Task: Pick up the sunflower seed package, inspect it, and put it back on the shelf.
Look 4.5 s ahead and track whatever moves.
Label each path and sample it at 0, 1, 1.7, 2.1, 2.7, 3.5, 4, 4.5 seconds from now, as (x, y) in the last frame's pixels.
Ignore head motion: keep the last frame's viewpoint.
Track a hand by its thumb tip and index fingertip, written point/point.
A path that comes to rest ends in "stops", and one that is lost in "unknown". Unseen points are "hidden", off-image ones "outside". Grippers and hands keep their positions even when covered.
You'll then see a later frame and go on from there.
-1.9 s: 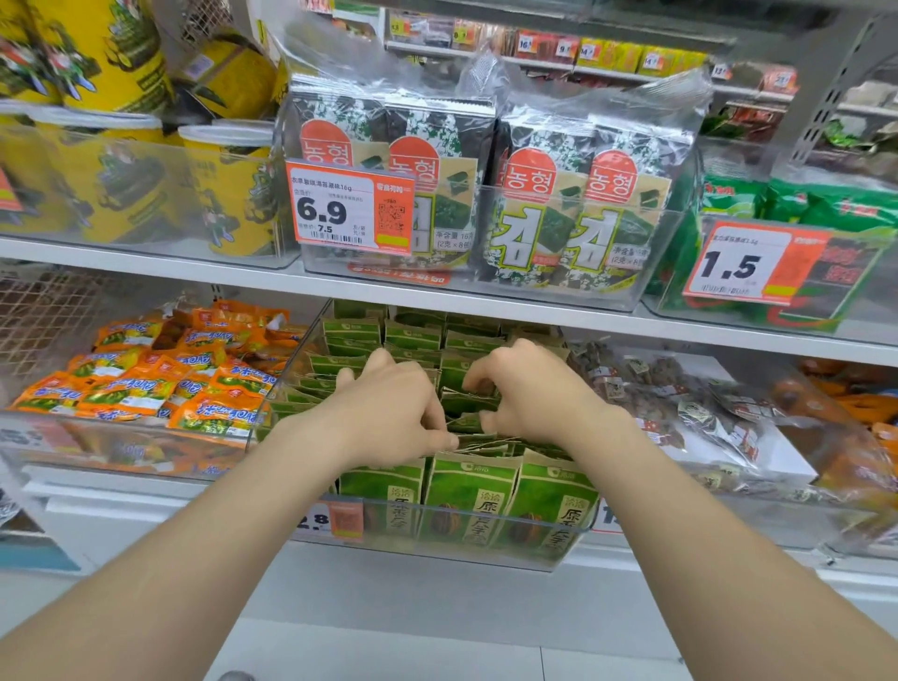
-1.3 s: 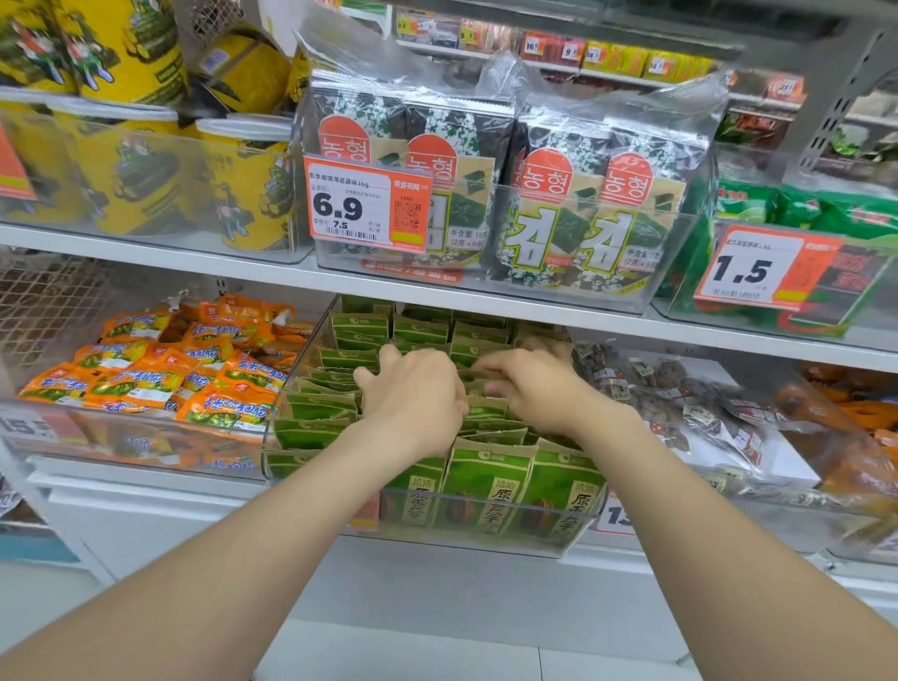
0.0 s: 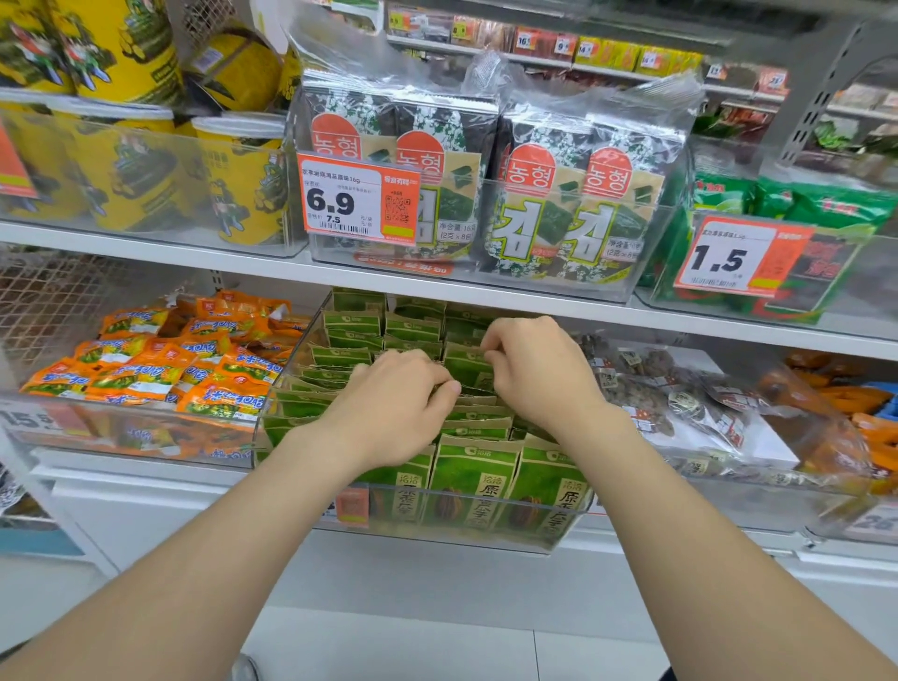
green sunflower seed packet: (474, 368) (492, 360) (527, 390) (469, 346) (497, 334) (502, 336) (504, 332) (512, 338)
left hand: (455, 381)/(444, 418) (503, 289)/(489, 297) (530, 319)/(537, 336) (439, 290)/(460, 302) (509, 382)/(479, 319) (485, 425)/(518, 326) (483, 397)/(497, 348) (493, 358)/(479, 337)
right hand: (493, 350)/(483, 348) (537, 294)/(513, 288) (567, 300)/(556, 372) (476, 389)/(500, 360) (527, 349)/(515, 393) (516, 363)/(514, 375) (560, 347)/(555, 325) (528, 357)/(532, 370)

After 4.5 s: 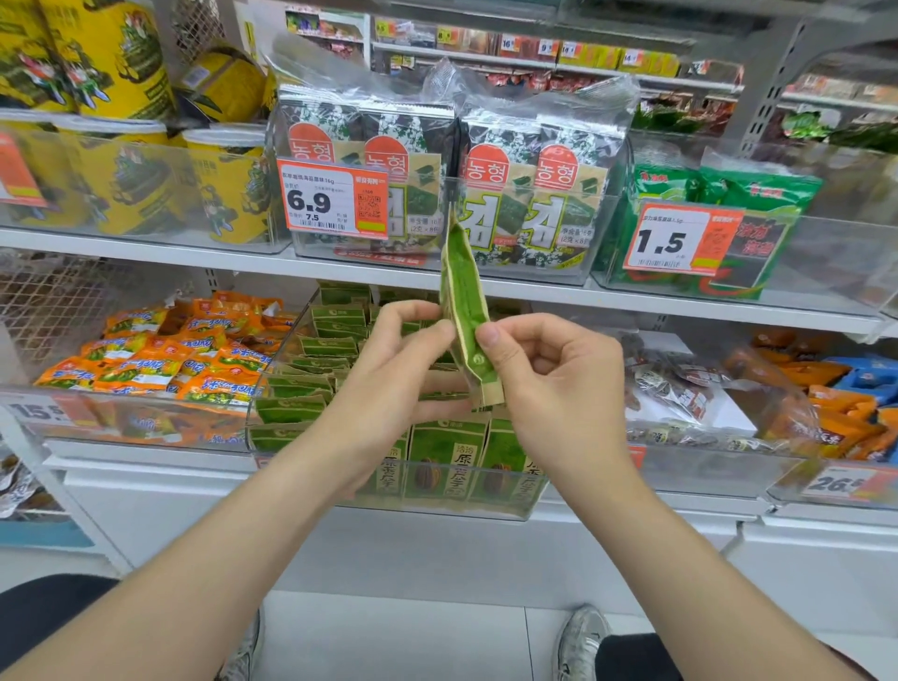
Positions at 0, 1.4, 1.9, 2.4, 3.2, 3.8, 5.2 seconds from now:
green sunflower seed packet: (469, 315) (435, 382) (471, 400) (484, 330) (453, 331) (441, 344) hidden
left hand: (453, 334)/(444, 317) (443, 323)/(453, 340) (463, 365)/(472, 383) (448, 382)/(439, 340) (416, 368)/(416, 372) (414, 377)/(411, 387) (454, 295)/(446, 293)
right hand: (482, 331)/(483, 340) (479, 344)/(461, 342) (509, 323)/(530, 335) (515, 339)/(528, 312) (478, 329)/(472, 315) (465, 345)/(440, 334) (525, 288)/(553, 249)

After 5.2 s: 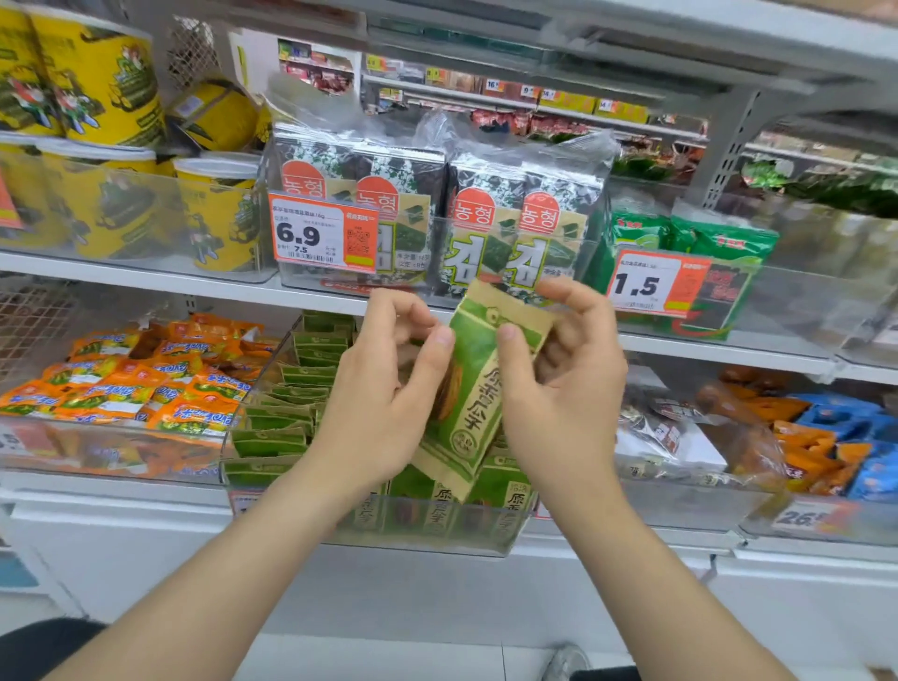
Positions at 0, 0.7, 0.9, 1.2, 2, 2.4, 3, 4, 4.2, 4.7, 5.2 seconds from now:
green sunflower seed packet: (474, 386) (447, 406) (451, 405) (424, 371) (463, 327) (481, 348) (447, 327) (462, 337) (430, 384) (440, 406) (436, 415)
left hand: (441, 334)/(433, 331) (444, 340)/(452, 362) (446, 343)/(460, 363) (404, 323)/(422, 334) (447, 382)/(441, 345) (459, 403)/(466, 352) (433, 374)/(419, 343) (454, 355)/(453, 347) (431, 332)/(448, 354) (448, 360)/(439, 344) (446, 368)/(461, 365)
right hand: (510, 329)/(537, 293) (485, 341)/(465, 365) (488, 340)/(461, 365) (423, 392)/(442, 380) (484, 352)/(465, 373) (469, 358)/(490, 332) (473, 359)/(462, 354) (469, 367)/(479, 320) (433, 405)/(439, 347) (470, 357)/(454, 366) (470, 362)/(462, 369)

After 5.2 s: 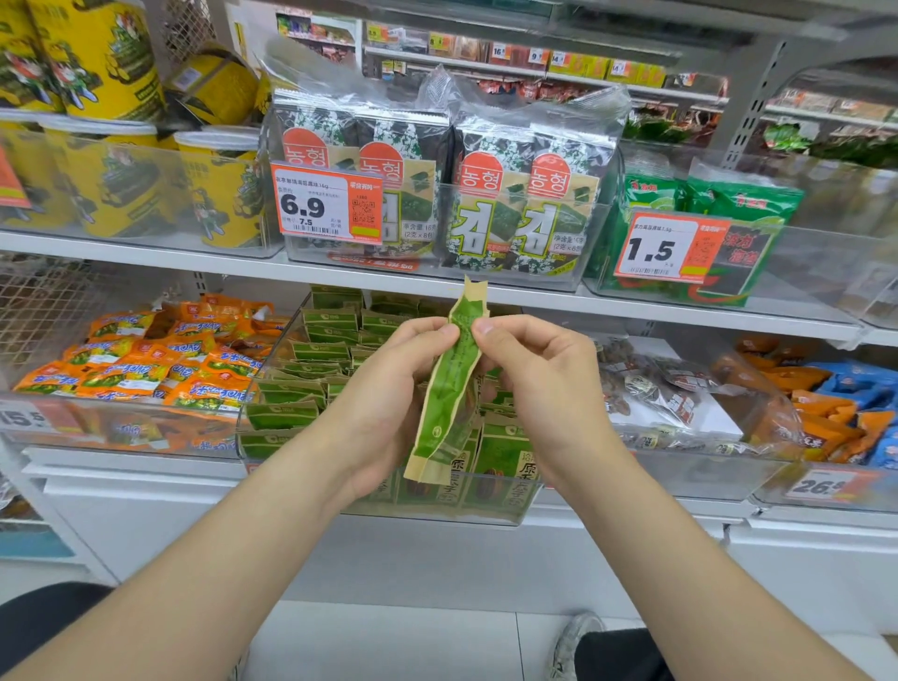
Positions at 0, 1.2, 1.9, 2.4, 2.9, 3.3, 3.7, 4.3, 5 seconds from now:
green sunflower seed packet: (446, 385) (441, 393) (496, 341) (437, 334) (430, 330) hidden hidden hidden hidden
left hand: (455, 337)/(470, 335) (469, 320)/(468, 357) (434, 381)/(434, 343) (426, 391)/(420, 378) (424, 403)/(421, 379) (427, 393)/(427, 374) (428, 392)/(432, 374) (437, 384)/(423, 401) (433, 391)/(411, 369)
right hand: (479, 331)/(471, 338) (480, 349)/(479, 353) (543, 308)/(535, 339) (484, 347)/(447, 312) (424, 341)/(433, 347) (435, 380)/(434, 347) (438, 377)/(448, 351) (453, 358)/(452, 353) (431, 333)/(442, 333)

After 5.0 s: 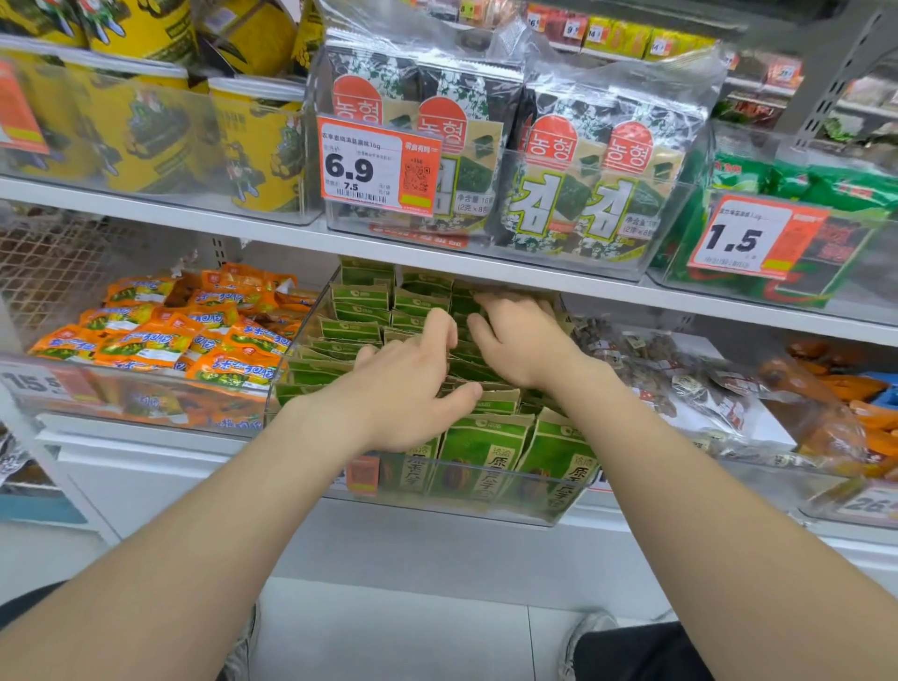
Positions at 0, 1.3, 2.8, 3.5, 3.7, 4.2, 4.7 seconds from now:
green sunflower seed packet: (470, 320) (517, 306) (505, 269) (536, 272) (533, 287) (520, 290) (524, 263)
left hand: (480, 382)/(453, 356) (486, 267)/(474, 244) (516, 287)/(496, 278) (511, 323)/(509, 273) (523, 342)/(524, 281) (491, 317)/(516, 273) (489, 309)/(505, 261)
right hand: (471, 318)/(481, 319) (574, 223)/(579, 197) (524, 295)/(527, 323) (561, 294)/(526, 319) (543, 298)/(558, 278) (577, 290)/(561, 274) (578, 283)/(540, 286)

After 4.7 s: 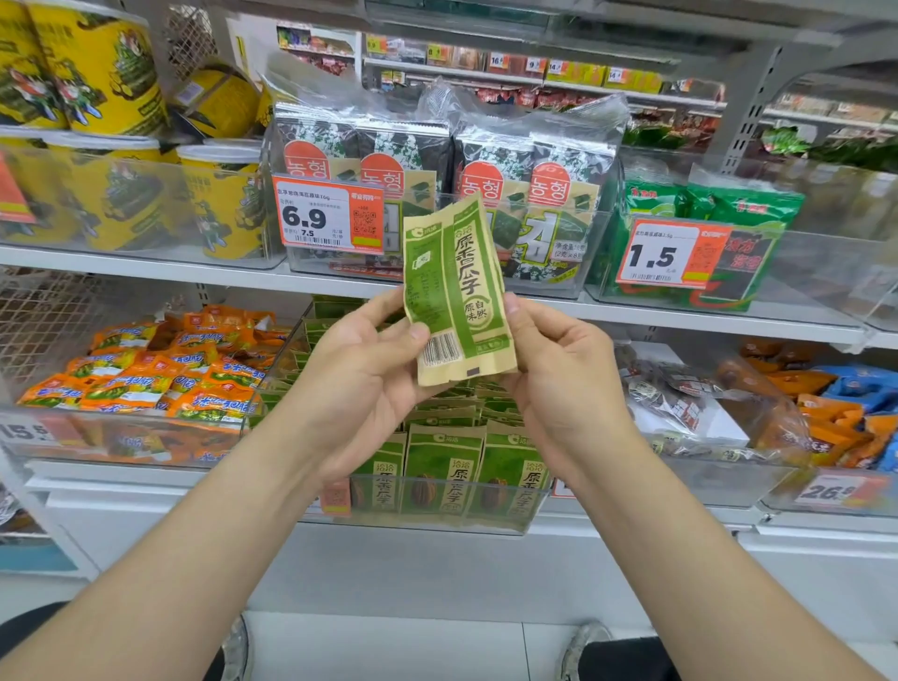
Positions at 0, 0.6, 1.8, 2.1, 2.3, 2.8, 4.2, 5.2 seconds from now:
green sunflower seed packet: (457, 292) (461, 301) (429, 406) (450, 420) (466, 412) (466, 378) hidden hidden
left hand: (429, 335)/(443, 290) (460, 347)/(446, 329) (431, 327)/(443, 346) (448, 343)/(449, 364) (481, 398)/(480, 364) (453, 459)/(451, 402) (425, 399)/(405, 378) (465, 429)/(475, 394)
right hand: (504, 306)/(475, 310) (480, 322)/(474, 330) (463, 347)/(446, 371) (442, 354)/(458, 335) (476, 327)/(499, 328) (495, 340)/(498, 337) (416, 342)/(430, 315) (522, 403)/(502, 410)

